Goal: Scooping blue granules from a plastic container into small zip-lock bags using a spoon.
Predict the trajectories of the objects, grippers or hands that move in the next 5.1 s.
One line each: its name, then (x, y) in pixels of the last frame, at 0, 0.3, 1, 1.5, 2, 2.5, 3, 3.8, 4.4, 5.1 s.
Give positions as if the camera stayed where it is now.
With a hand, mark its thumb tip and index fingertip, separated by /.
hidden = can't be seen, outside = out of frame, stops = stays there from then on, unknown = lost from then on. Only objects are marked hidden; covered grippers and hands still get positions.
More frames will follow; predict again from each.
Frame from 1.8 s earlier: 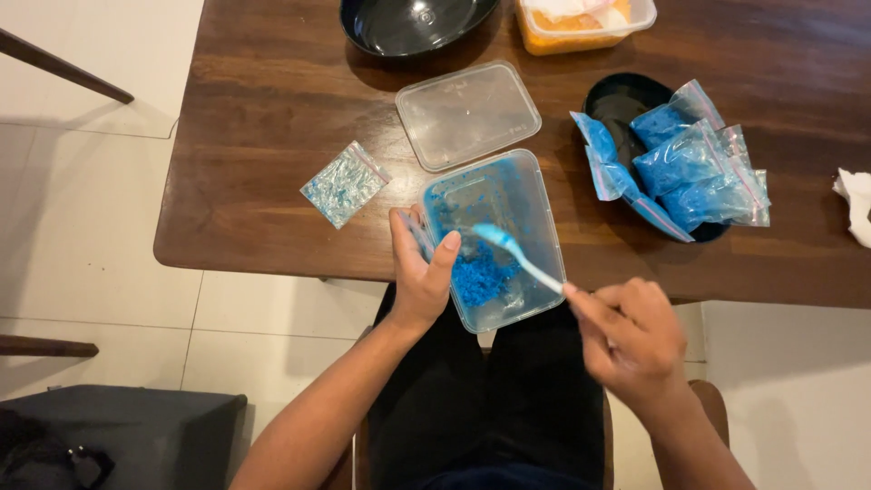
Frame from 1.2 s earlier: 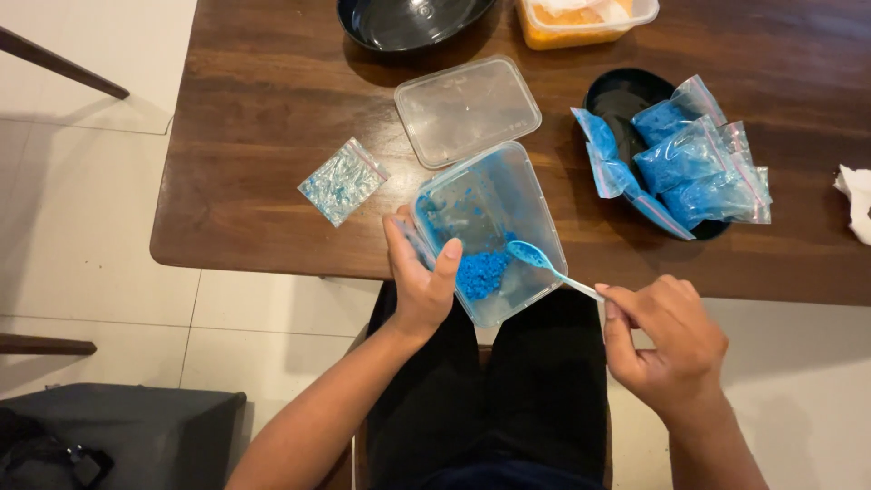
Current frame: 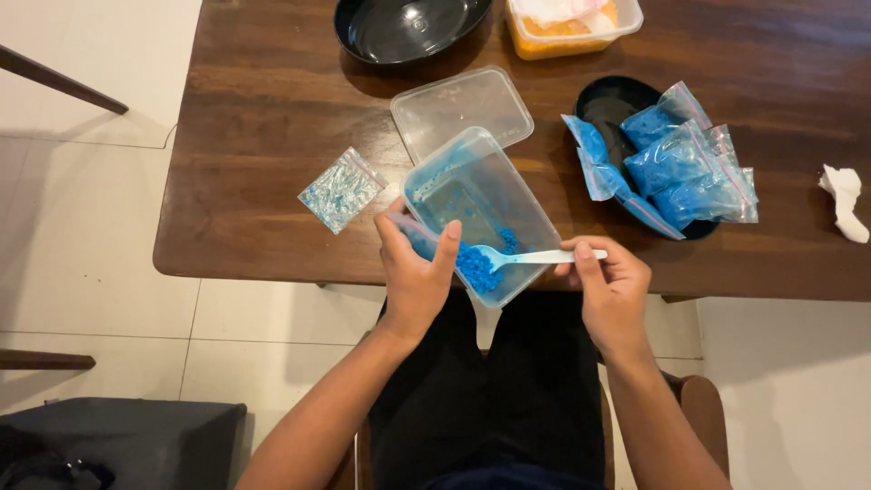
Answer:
clear plastic container of blue granules: (482, 218) (478, 212) (477, 210) (477, 210) (477, 210) (477, 210) (477, 210) (477, 210) (496, 200) (487, 222)
white plastic spoon: (533, 257) (539, 247) (538, 239) (574, 212) (549, 230) (459, 270) (469, 255) (511, 214) (511, 233) (523, 226)
small open zip-lock bag with blue granules: (419, 237) (421, 236) (419, 236) (458, 243) (455, 258) (439, 259) (431, 253) (411, 221) (415, 226) (407, 225)
left hand: (457, 222)/(410, 209) (464, 233)/(401, 207) (464, 241)/(413, 220) (489, 265)/(445, 238) (491, 282)/(445, 247) (485, 279)/(434, 243) (472, 267)/(424, 239) (455, 217)/(400, 201) (459, 225)/(417, 205) (451, 220)/(411, 211)
right hand: (579, 241)/(559, 244) (588, 226)/(566, 233) (595, 217)/(576, 219) (657, 195)/(635, 199) (626, 201)/(598, 205) (498, 267)/(453, 259) (521, 253)/(487, 248) (544, 233)/(525, 223) (556, 252)/(533, 244) (577, 268)/(554, 255)

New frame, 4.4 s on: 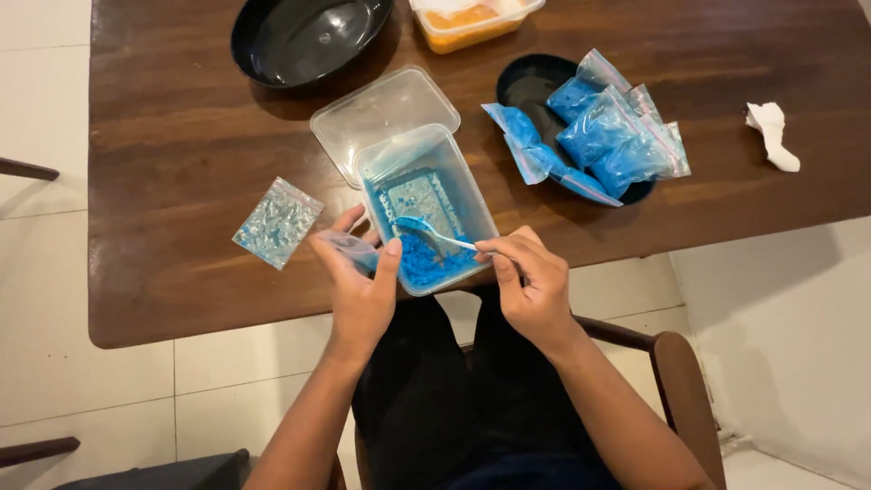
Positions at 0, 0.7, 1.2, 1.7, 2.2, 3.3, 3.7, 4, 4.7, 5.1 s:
clear plastic container of blue granules: (427, 210) (426, 231) (433, 239) (426, 234) (425, 235) (428, 223) stops
white plastic spoon: (446, 241) (457, 231) (427, 245) (456, 251) (454, 285) (482, 260) (489, 251) (489, 243) (491, 228) (475, 243)
small open zip-lock bag with blue granules: (354, 250) (348, 250) (355, 264) (351, 262) (352, 267) (353, 258) (357, 250) (344, 257) (381, 267) (385, 272)
left hand: (398, 241)/(352, 228) (390, 236)/(351, 234) (411, 260)/(352, 236) (404, 257)/(350, 243) (406, 262)/(349, 248) (410, 252)/(351, 229) (401, 239)/(339, 223) (391, 248)/(341, 232) (428, 271)/(371, 260) (434, 275)/(375, 268)
right hand: (493, 251)/(472, 247) (515, 264)/(493, 254) (472, 282)/(452, 276) (514, 274)/(492, 276) (508, 296)/(489, 309) (531, 245)/(513, 242) (538, 222)/(517, 231) (548, 215)/(525, 219) (579, 208)/(550, 213) (554, 217)/(530, 224)

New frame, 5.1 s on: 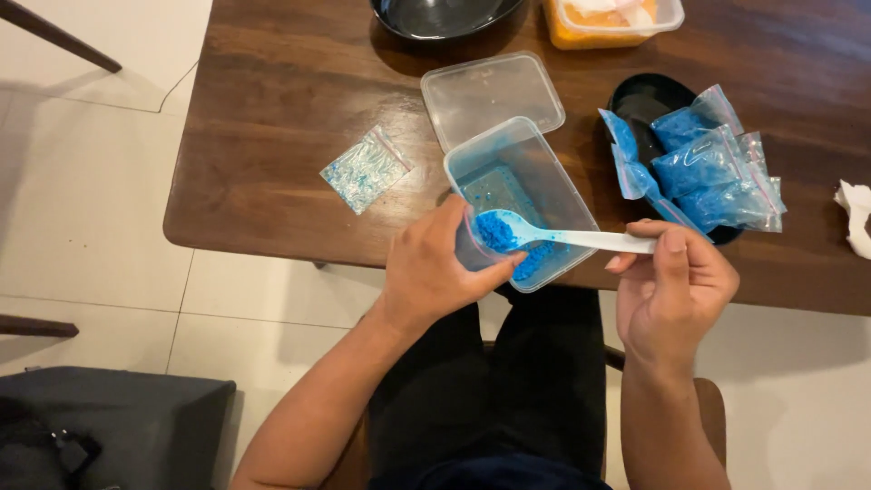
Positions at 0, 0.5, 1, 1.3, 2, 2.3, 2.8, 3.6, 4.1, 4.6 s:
clear plastic container of blue granules: (520, 203) (520, 203) (520, 203) (520, 203) (519, 194) (539, 191) (527, 210) (540, 212) (530, 202) (544, 209)
white plastic spoon: (572, 237) (519, 277) (534, 271) (601, 223) (551, 216) (552, 230) (570, 206) (566, 208) (552, 258) (566, 255)
small open zip-lock bag with blue granules: (475, 241) (481, 253) (480, 257) (472, 248) (444, 214) (465, 213) (451, 217) (466, 234) (457, 233) (473, 236)
left hand: (524, 258)/(465, 235) (530, 280)/(476, 238) (522, 275)/(478, 244) (518, 264)/(477, 239) (492, 205)/(448, 194) (514, 202)/(468, 197) (502, 223)/(462, 200) (519, 248)/(472, 217) (513, 242)/(458, 196) (521, 250)/(472, 222)
right hand: (670, 231)/(634, 233) (566, 282)/(526, 267) (602, 285)/(550, 268) (737, 216)/(677, 228) (610, 223)/(584, 220) (621, 253)/(591, 244) (622, 252)/(600, 233) (610, 248)/(589, 222) (608, 297)/(589, 285) (623, 298)/(606, 287)

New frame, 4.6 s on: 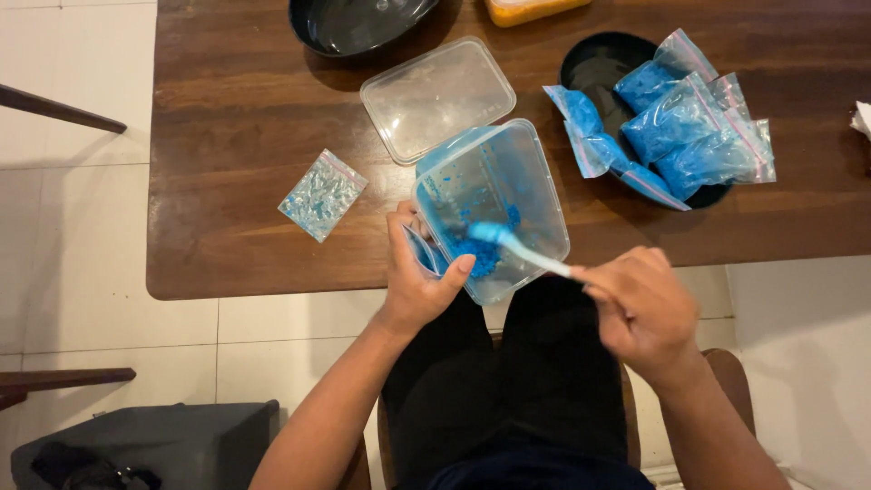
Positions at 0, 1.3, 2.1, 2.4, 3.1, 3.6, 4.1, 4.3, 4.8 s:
clear plastic container of blue granules: (491, 211) (490, 219) (490, 213) (480, 200) (462, 188) stops
white plastic spoon: (525, 253) (541, 261) (532, 256) (531, 252) (543, 213) (521, 214) (478, 267) (433, 321) (445, 367)
small open zip-lock bag with blue granules: (426, 250) (426, 258) (425, 250) (426, 247) (399, 240) (418, 250) (429, 256) (415, 260) (413, 272)
left hand: (476, 256)/(425, 235) (488, 268)/(429, 244) (481, 259)/(424, 237) (472, 247)/(421, 213) (452, 245)/(398, 227) (468, 257)/(412, 249) (474, 266)/(421, 242) (464, 267)/(411, 245) (456, 272)/(413, 262)
right hand: (589, 292)/(572, 281) (590, 265)/(580, 273) (608, 237)/(589, 236) (597, 233)/(580, 233) (627, 191)/(608, 194) (618, 183)/(590, 194) (547, 254)/(521, 256) (474, 335)/(440, 314) (492, 367)/(452, 350)

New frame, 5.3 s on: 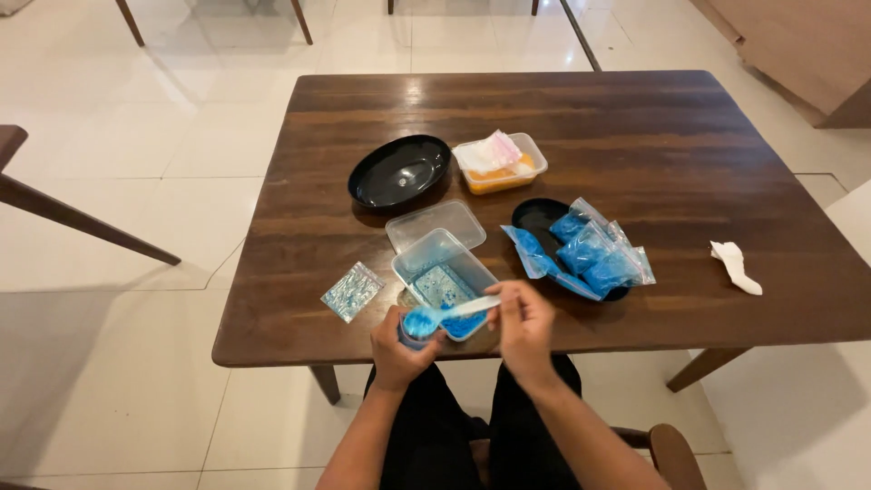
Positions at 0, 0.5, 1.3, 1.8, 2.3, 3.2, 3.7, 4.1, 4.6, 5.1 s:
white plastic spoon: (455, 312) (487, 279) (485, 297) (459, 302) (470, 313) (485, 336) (474, 306) (479, 307) (488, 308) (481, 326)
small open zip-lock bag with blue granules: (415, 331) (402, 300) (398, 296) (398, 316) (403, 306) (403, 307) (402, 309) (403, 309) (403, 308) (400, 315)
left hand: (447, 330)/(414, 325) (433, 291)/(401, 293) (424, 283)/(378, 276) (431, 314)/(384, 290) (431, 304)/(405, 283) (430, 306)/(401, 279) (438, 308)/(404, 292) (430, 307)/(402, 281) (431, 307)/(404, 285) (442, 312)/(400, 301)
right hand: (506, 287)/(484, 294) (525, 276)/(512, 274) (524, 292)/(512, 293) (495, 324)/(488, 321) (518, 333)/(505, 327) (520, 346)/(509, 343) (507, 315)/(502, 322) (522, 314)/(508, 315) (528, 310)/(515, 314) (511, 318)/(506, 326)

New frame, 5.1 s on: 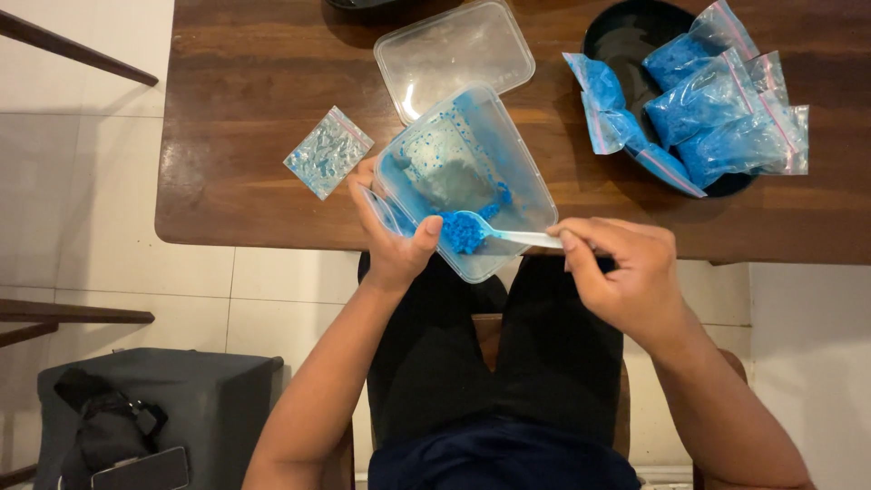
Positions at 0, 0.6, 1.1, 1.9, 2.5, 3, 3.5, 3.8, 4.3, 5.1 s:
clear plastic container of blue granules: (465, 181) (479, 173) (485, 167) stops
white plastic spoon: (512, 237) (539, 221) (548, 209) (552, 205) (605, 190) (601, 204) (568, 249) (535, 261) (480, 262) (499, 222)
small open zip-lock bag with blue granules: (389, 214) (407, 199) (391, 198) (444, 182) (470, 192) (494, 209) (496, 210) (466, 200) (437, 216) (430, 221)
left hand: (452, 216)/(390, 188) (455, 195)/(411, 182) (439, 197)/(390, 181) (500, 226)/(447, 174) (521, 230)/(453, 194) (548, 254)/(481, 196) (541, 258)/(487, 193) (524, 249)/(466, 193) (496, 269)/(458, 208) (489, 274)/(443, 213)
right hand: (561, 230)/(550, 242) (594, 191)/(577, 200) (612, 180)/(590, 189) (614, 175)/(594, 184) (729, 179)/(692, 185) (720, 195)/(686, 199) (628, 268)/(598, 239) (578, 276)/(553, 239) (510, 250)/(476, 247) (617, 203)/(551, 209)

